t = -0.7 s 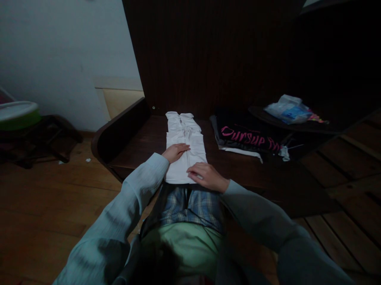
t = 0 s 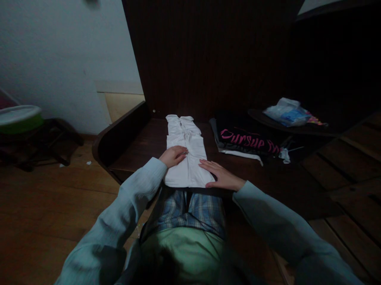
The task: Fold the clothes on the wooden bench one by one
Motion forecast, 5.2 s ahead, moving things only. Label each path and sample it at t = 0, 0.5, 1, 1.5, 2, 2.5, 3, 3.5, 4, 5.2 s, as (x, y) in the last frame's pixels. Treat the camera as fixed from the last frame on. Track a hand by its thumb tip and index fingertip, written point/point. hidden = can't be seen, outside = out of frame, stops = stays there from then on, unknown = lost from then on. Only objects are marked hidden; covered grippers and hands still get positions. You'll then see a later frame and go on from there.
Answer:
left hand: (184, 156)/(188, 153) (168, 183)/(176, 175) (167, 188)/(176, 184) (167, 180)/(169, 178) (172, 147)/(167, 150) (163, 152)/(158, 145) (166, 170)/(163, 172) (165, 172)/(162, 175) (162, 174)/(161, 175) (166, 145)/(166, 147)
right hand: (205, 188)/(198, 165) (208, 186)/(199, 173) (217, 186)/(205, 184) (218, 176)/(212, 179) (199, 150)/(198, 151) (207, 153)/(208, 150) (205, 169)/(208, 172) (207, 169)/(211, 166) (211, 171)/(213, 169) (199, 148)/(198, 147)

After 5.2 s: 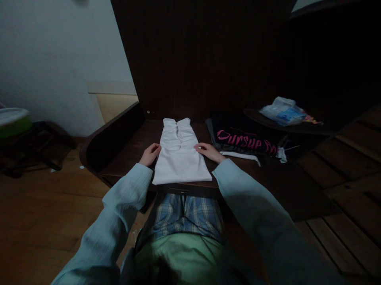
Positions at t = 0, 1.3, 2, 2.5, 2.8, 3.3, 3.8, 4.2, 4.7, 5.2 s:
white shirt: (180, 154) (181, 154) (181, 154) (181, 154) (181, 154) (181, 154) (185, 165) (181, 158) stops
left hand: (161, 148)/(161, 149) (166, 163)/(169, 156) (188, 174)/(184, 161) (175, 159)/(175, 150) (174, 160)/(172, 149) (164, 189)/(169, 169) (160, 195)/(170, 191) (163, 144)/(163, 146) (163, 149)/(165, 144) (168, 155)/(167, 145)
right hand: (196, 150)/(194, 149) (196, 163)/(192, 152) (186, 174)/(184, 162) (191, 160)/(190, 151) (192, 160)/(191, 150) (205, 194)/(200, 168) (218, 192)/(207, 190) (200, 144)/(200, 144) (198, 150)/(193, 149) (196, 154)/(193, 151)

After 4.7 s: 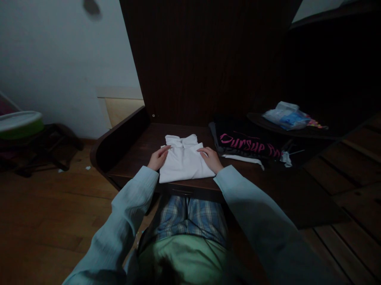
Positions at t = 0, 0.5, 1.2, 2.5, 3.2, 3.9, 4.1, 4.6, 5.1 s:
white shirt: (184, 161) (185, 160) (183, 153) (184, 152) (183, 153) (180, 144) (177, 138) (183, 154) (182, 152)
left hand: (168, 151)/(169, 147) (172, 157)/(171, 147) (172, 148)/(171, 139) (163, 162)/(158, 161) (170, 173)/(176, 165) (147, 147)/(150, 146) (142, 147)/(146, 147) (156, 153)/(157, 155) (167, 156)/(167, 153)
right hand: (201, 153)/(197, 152) (199, 156)/(196, 154) (195, 148)/(195, 141) (210, 160)/(213, 158) (190, 177)/(188, 163) (181, 141)/(179, 141) (188, 132)/(184, 132) (198, 151)/(199, 151) (197, 159)/(197, 158)

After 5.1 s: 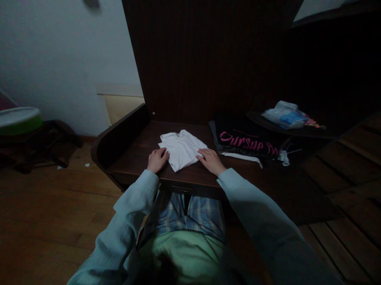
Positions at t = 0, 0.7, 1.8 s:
left hand: (167, 153)/(167, 150) (170, 155)/(166, 147) (171, 165)/(170, 152)
right hand: (196, 156)/(196, 156) (203, 154)/(205, 155) (203, 157)/(203, 156)

